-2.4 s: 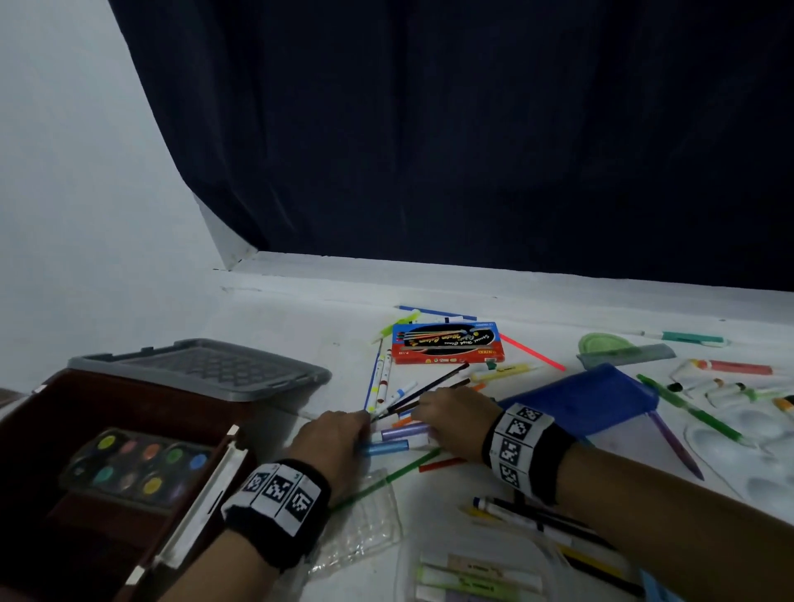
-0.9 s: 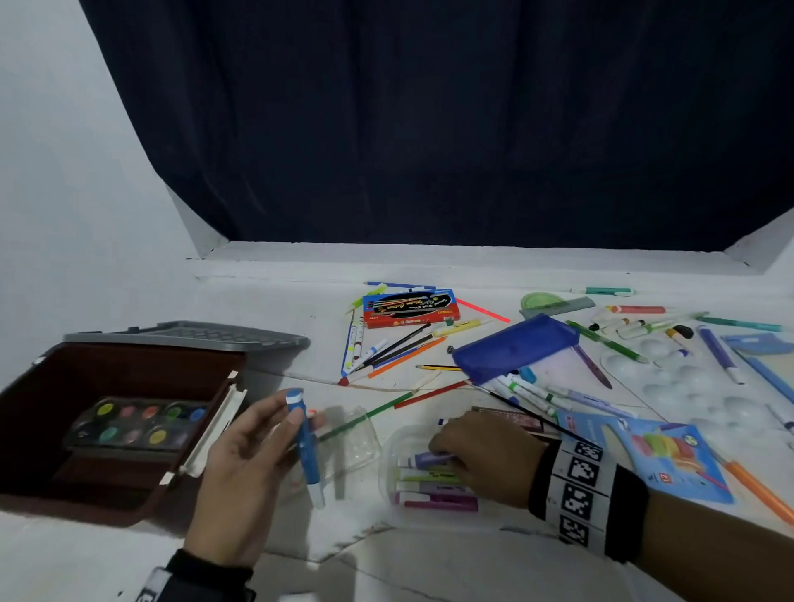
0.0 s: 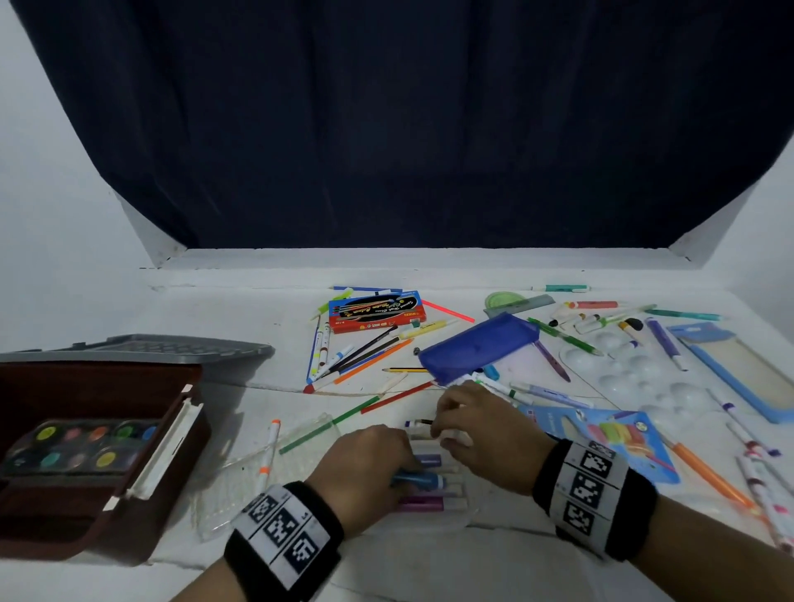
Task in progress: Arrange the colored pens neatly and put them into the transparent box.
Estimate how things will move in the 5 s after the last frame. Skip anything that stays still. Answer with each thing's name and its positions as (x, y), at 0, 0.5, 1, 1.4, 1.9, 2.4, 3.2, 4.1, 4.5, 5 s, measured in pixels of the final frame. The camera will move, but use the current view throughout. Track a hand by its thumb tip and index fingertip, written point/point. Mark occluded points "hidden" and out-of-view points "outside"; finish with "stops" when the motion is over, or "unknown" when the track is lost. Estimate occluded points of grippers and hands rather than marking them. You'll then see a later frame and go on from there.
pale yellow highlighter: (423, 329) (423, 329) (423, 329) (423, 329) (411, 332) (411, 338) (435, 303) (442, 426) (401, 483) (389, 483)
neon yellow-green highlighter: (335, 300) (335, 300) (335, 300) (335, 300) (335, 300) (335, 300) hidden (331, 258) (308, 437) (345, 501)
red and blue cardboard pen box: (377, 312) (377, 312) (377, 312) (377, 312) (377, 312) (377, 312) (389, 329) stops
left hand: (426, 474)/(438, 453) (435, 467)/(446, 448) (432, 460)/(432, 441) (375, 451)/(386, 422) (348, 429)/(379, 426) (347, 415)/(379, 422) (361, 292)/(365, 295) (324, 283)/(333, 258) (312, 453)/(323, 439) (338, 521)/(352, 501)
right hand: (437, 436)/(425, 433) (445, 452)/(434, 448) (445, 451)/(434, 445) (430, 411)/(434, 418) (428, 330)/(419, 330) (427, 333)/(415, 332) (429, 288)/(422, 289) (439, 422)/(419, 414) (422, 479)/(406, 478) (411, 474)/(393, 471)

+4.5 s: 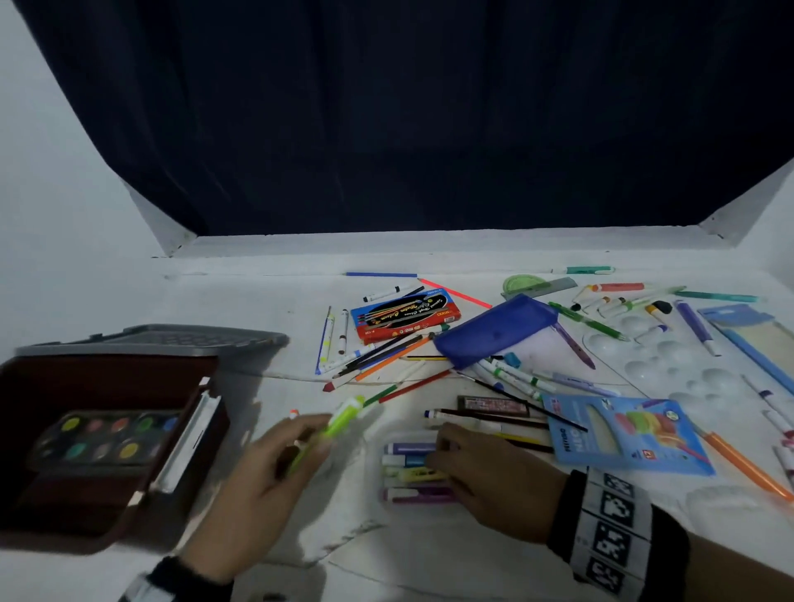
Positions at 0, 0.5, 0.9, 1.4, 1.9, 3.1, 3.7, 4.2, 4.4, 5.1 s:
pale yellow highlighter: (422, 474) (410, 475) (439, 473) stops
neon yellow-green highlighter: (328, 432) (367, 495) (429, 493) (446, 488) (459, 486) (469, 493) (458, 490) (434, 483) stops
violet highlighter: (696, 326) (696, 326) (696, 326) (696, 326) (696, 326) (696, 326) (696, 326) (696, 326) (696, 326) (682, 310)
left hand: (332, 447)/(343, 433) (361, 516)/(374, 496) (423, 502)/(429, 486) (456, 499)/(454, 473) (461, 496)/(455, 480) (467, 495)/(462, 494) (459, 497)/(470, 477) (510, 408)/(505, 394) (633, 356)/(614, 357) (624, 293)/(617, 286)
right hand: (445, 472)/(428, 470) (432, 466)/(414, 462) (477, 452)/(463, 429) (476, 470)/(465, 443) (475, 460)/(460, 429) (477, 461)/(467, 412) (472, 455)/(464, 410) (587, 401)/(573, 386) (690, 371)/(682, 360) (703, 316)/(695, 306)

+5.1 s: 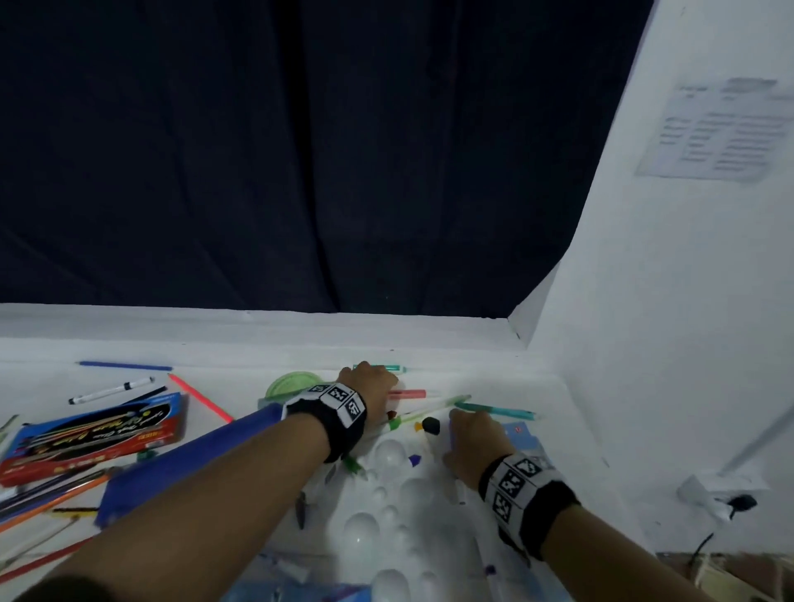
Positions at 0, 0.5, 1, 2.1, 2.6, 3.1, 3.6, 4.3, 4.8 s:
coral red highlighter: (404, 393) (387, 371) (24, 552) outside outside outside outside stops
violet highlighter: (453, 431) (432, 435) (160, 583) outside outside outside outside stops
blue pencil case: (189, 462) (189, 462) (189, 462) (189, 462) (189, 462) (189, 462) (189, 462) (148, 497) (162, 508)
left hand: (389, 408)/(390, 396) (363, 372)/(379, 368) outside outside outside outside outside outside (145, 503)/(170, 494)
right hand: (454, 448)/(454, 431) (418, 450)/(429, 403) (165, 571)/(181, 555) outside outside outside outside (135, 530)/(145, 500) (315, 396)/(311, 389)

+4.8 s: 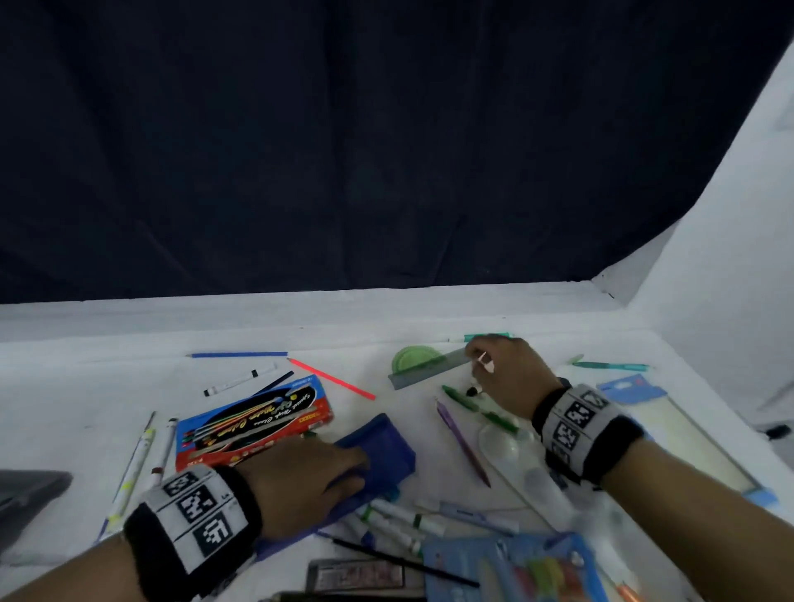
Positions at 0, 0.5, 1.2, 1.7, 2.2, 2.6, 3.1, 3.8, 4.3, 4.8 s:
teal green highlighter: (481, 338) (473, 344) (375, 431) outside outside outside outside stops
orange highlighter: outside outside outside outside outside outside outside outside outside (693, 599)
pale lavender highlighter: (471, 515) (471, 515) (471, 515) (471, 515) (471, 515) (471, 515) (471, 515) (471, 515) (471, 515) (483, 502)
left hand: (368, 477)/(373, 467) (373, 460)/(373, 459) (233, 543)/(255, 527) outside outside outside outside outside outside (497, 524)/(497, 517)
right hand: (477, 364)/(467, 358) (477, 346)/(471, 337) (394, 430)/(361, 427) outside outside outside outside outside/(635, 581) (617, 569)/(577, 534) (623, 573)/(627, 550)

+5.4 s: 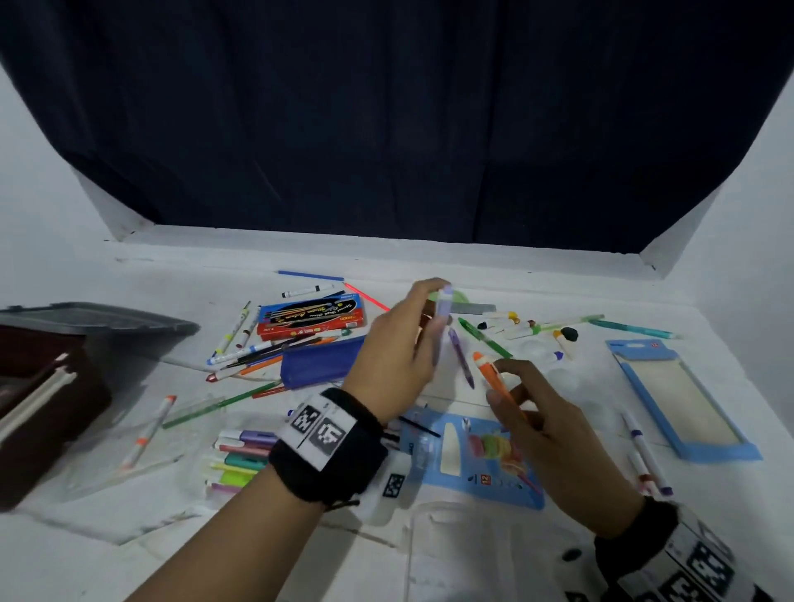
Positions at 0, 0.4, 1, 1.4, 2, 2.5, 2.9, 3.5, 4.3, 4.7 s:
coral red highlighter: (248, 447) (248, 447) (248, 447) (248, 447) hidden hidden hidden (289, 445) (303, 492) hidden
violet highlighter: (254, 437) (254, 437) (254, 437) (254, 437) (254, 437) (254, 437) (254, 437) (281, 435) (294, 479) hidden
teal green highlighter: (243, 463) (243, 463) (243, 463) (243, 463) (243, 463) (243, 463) (243, 463) (262, 458) (276, 507) hidden
orange highlighter: (495, 381) (304, 424) (181, 465) (176, 474) hidden hidden hidden (224, 473) (241, 525) hidden
pale lavender highlighter: (440, 320) (210, 403) (94, 436) (156, 418) (250, 486) (269, 494) (270, 494) (267, 485) (280, 539) hidden
transparent plastic box: (246, 469) (246, 469) (246, 469) (246, 469) (246, 469) (246, 469) (246, 469) (277, 462) (294, 511) (263, 486)
white plastic lid: hidden hidden hidden hidden hidden hidden hidden (228, 489) (184, 373) (242, 476)
left hand: (449, 313)/(453, 289) (184, 370)/(198, 354) (84, 394)/(95, 384) (138, 415)/(167, 406) (236, 489)/(261, 478) (257, 495)/(276, 488) (253, 495)/(274, 492) (192, 462)/(212, 432) (134, 370)/(143, 327) (179, 480)/(198, 438)
right hand: (493, 388)/(482, 372) (343, 441)/(315, 422) (229, 468)/(227, 457) (230, 470)/(237, 456) (299, 458)/(303, 420) (298, 452)/(298, 428) (291, 452)/(293, 429) (316, 451)/(314, 426) (327, 501)/(326, 470) (284, 474)/(303, 469)

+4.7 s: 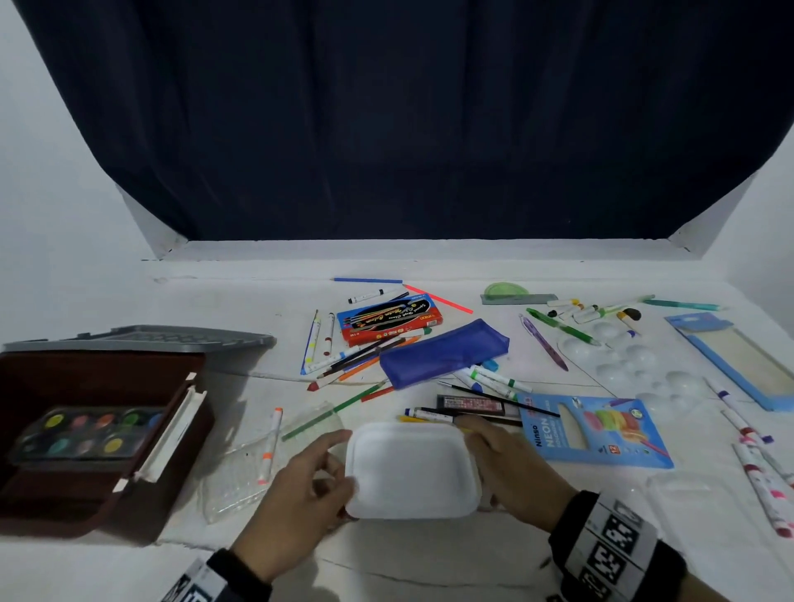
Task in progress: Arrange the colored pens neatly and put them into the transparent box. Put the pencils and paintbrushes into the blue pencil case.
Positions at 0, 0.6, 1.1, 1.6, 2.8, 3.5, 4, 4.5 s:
transparent plastic box: (418, 480) (413, 480) (415, 478) (414, 473) (367, 440) (85, 423) (112, 432) (105, 429)
white plastic lid: (412, 470) (411, 470) (412, 468) (408, 464) (357, 434) (54, 416) (90, 426) (90, 423)
left hand: (350, 482)/(359, 440) (366, 490)/(351, 452) (363, 485)/(354, 448) (352, 489)/(355, 434) (248, 450)/(252, 435) outside outside outside
right hand: (460, 462)/(459, 458) (436, 450)/(431, 423) (439, 450)/(439, 422) (440, 491)/(438, 417) (351, 500)/(359, 394) outside/(54, 388) (37, 480)/(91, 404) (71, 451)/(107, 408)

